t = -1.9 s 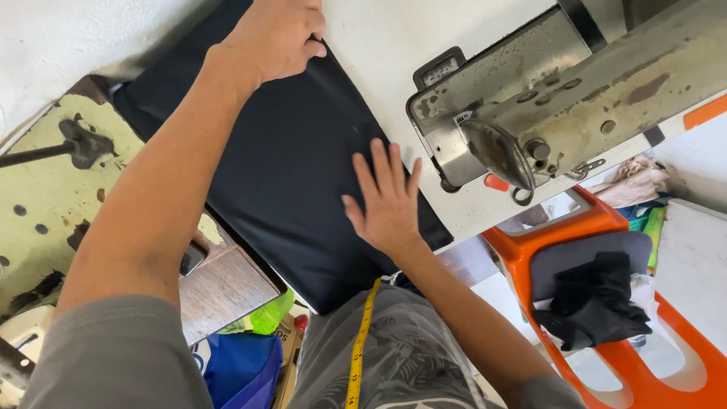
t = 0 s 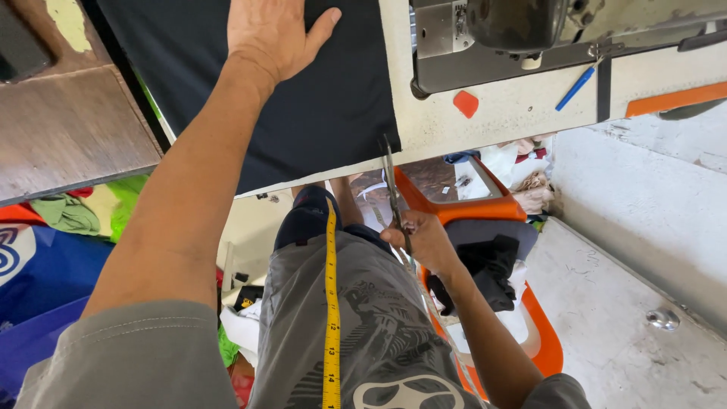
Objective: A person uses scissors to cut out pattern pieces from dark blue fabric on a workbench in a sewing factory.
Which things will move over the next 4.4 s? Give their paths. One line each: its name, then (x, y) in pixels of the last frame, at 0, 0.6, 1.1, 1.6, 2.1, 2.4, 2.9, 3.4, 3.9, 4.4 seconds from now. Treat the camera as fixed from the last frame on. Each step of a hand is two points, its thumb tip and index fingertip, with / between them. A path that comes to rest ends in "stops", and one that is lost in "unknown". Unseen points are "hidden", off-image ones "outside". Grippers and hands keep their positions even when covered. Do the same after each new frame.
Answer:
dark navy shirt: (284, 91) (284, 91) (284, 91) (284, 91) (284, 91) (284, 91) (284, 91) (284, 91) (284, 91) (261, 39)
metal tailor's scissors: (393, 195) (394, 184) (387, 164) (382, 140) (378, 113) (377, 108) (369, 71) (363, 34) outside (376, 161)
right hand: (382, 235)/(398, 243) (378, 219)/(402, 228) (365, 203)/(391, 208) (359, 181)/(397, 189) (354, 159)/(391, 169) (357, 147)/(397, 160) (345, 114)/(386, 130) (335, 79)/(378, 96) (328, 47)/(362, 70) (360, 194)/(379, 200)

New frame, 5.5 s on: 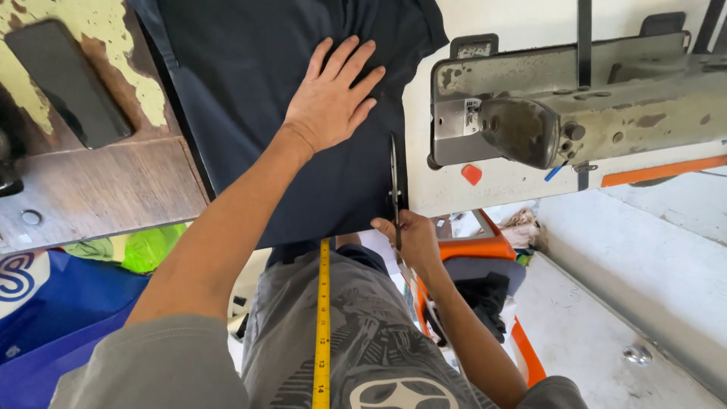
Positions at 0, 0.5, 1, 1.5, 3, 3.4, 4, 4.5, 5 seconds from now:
dark navy shirt: (290, 114) (290, 114) (290, 114) (290, 114) (290, 114) (290, 114) (290, 114) (299, 80) (273, 78)
metal tailor's scissors: (395, 194) (392, 173) (391, 158) (387, 155) (414, 160) (411, 165) (404, 160) (446, 182) (464, 8)
left hand: (375, 101)/(383, 70) (373, 99)/(383, 69) (373, 100)/(383, 70) (398, 111)/(380, 67) (357, 140)/(335, 82) (338, 81)/(324, 40) (345, 56)/outside (328, 49)/outside (293, 55)/outside
right hand: (373, 222)/(397, 239) (369, 200)/(392, 218) (368, 185)/(389, 204) (363, 184)/(388, 201) (416, 200)/(449, 185) (410, 206)/(446, 196) (403, 201)/(435, 193) (426, 208)/(448, 225) (430, 18)/(446, 47)

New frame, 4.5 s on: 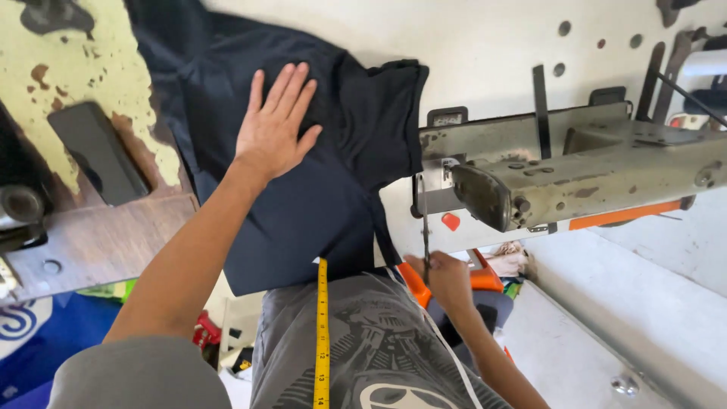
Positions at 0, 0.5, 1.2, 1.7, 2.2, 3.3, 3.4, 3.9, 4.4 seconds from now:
dark navy shirt: (295, 153) (273, 150) (258, 141) (267, 143) (266, 138) (272, 120) (271, 118) (262, 109) (269, 118)
metal tailor's scissors: (426, 232) (436, 88) (469, 58) stops
left hand: (320, 128)/(314, 80) (291, 131)/(273, 84) (288, 125)/(273, 79) (285, 128)/(293, 115) (286, 118)/(293, 91) (270, 44)/(267, 37) (273, 39)/(267, 32) (297, 109)/(294, 94) (297, 115)/(294, 82)
right hand: (408, 257)/(428, 271) (407, 98)/(421, 120) (379, 109)/(395, 97) (377, 103)/(397, 94) (384, 125)/(395, 112) (397, 90)/(414, 91) (402, 87)/(420, 88) (417, 90)/(425, 90) (409, 102)/(421, 101)

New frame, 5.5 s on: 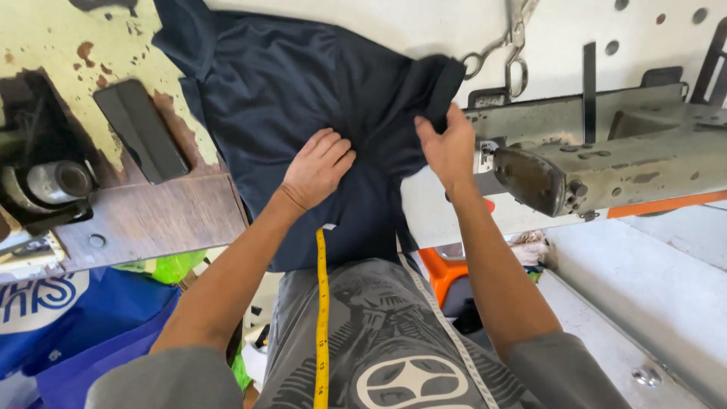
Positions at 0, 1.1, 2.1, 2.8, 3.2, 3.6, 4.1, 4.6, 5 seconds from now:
dark navy shirt: (312, 131) (318, 149) stops
metal tailor's scissors: (513, 39) (481, 69) (449, 215) (465, 213) (440, 239) (438, 213) (413, 193) (398, 193) (389, 193)
left hand: (354, 158)/(354, 153) (341, 179)/(371, 172) (345, 183)/(383, 177) (346, 182)/(380, 171) (359, 179)/(378, 172) (359, 177)/(378, 165) (357, 173)/(357, 170) (335, 105)/(327, 66) (335, 105)/(330, 63)
right hand: (416, 121)/(429, 115) (469, 84)/(479, 82) (454, 251)/(460, 240) (470, 251)/(469, 235) (451, 278)/(451, 256) (448, 251)/(449, 228) (420, 233)/(422, 212) (390, 230)/(404, 212) (382, 227)/(395, 222)

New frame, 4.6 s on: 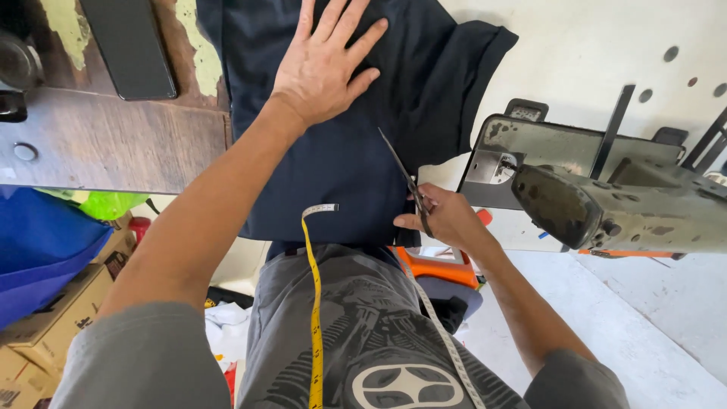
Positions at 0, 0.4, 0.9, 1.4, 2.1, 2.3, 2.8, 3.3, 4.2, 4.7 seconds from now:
metal tailor's scissors: (411, 184) (404, 182) (394, 170) (386, 152) (377, 109) (378, 104) (377, 84) (374, 68) (385, 10) (448, 264)
left hand: (377, 68)/(383, 19) (378, 68)/(387, 16) (371, 35)/outside (372, 29)/outside (367, 20)/outside (368, 5)/outside outside outside (368, 2)/outside (357, 51)/outside
right hand: (396, 222)/(410, 206) (390, 218)/(402, 215) (375, 203)/(391, 206) (361, 184)/(379, 194) (344, 135)/(360, 143) (342, 133)/(362, 150) (338, 108)/(354, 125) (335, 90)/(348, 110) (345, 31)/(356, 60) (422, 267)/(431, 274)

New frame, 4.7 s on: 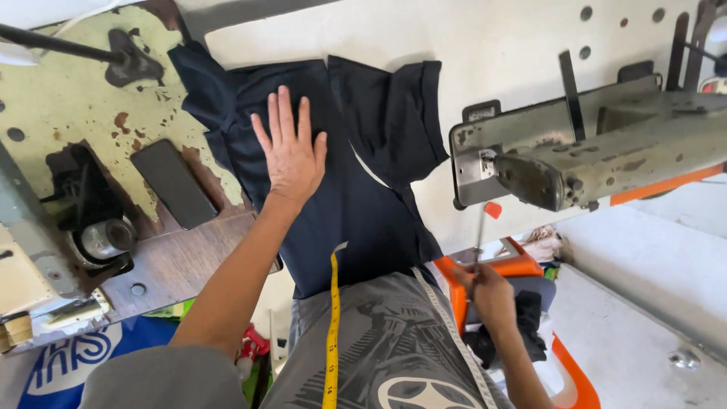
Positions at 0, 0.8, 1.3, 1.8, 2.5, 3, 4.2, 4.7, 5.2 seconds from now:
metal tailor's scissors: (476, 259) (567, 203) stops
dark sleeve piece with trailing strips: (392, 119) (418, 111) (500, 166) (433, 238) (474, 220) (438, 181) (427, 220) (566, 169) (430, 186)
left hand: (323, 130)/(306, 97) (429, 67)/(463, 32) (503, 132)/(509, 119) (379, 222)/(380, 218) (404, 221)/(395, 218) (393, 218)/(368, 205) (424, 232)/(415, 234) (462, 101)/(428, 109) (311, 194)/(296, 176)
right hand: (450, 270)/(465, 273) (533, 222)/(559, 210) (426, 219)/(471, 177) (452, 238)/(459, 211) (529, 225)/(557, 208) (443, 221)/(481, 205) (432, 222)/(428, 214) (602, 170)/(572, 145) (461, 232)/(462, 233)

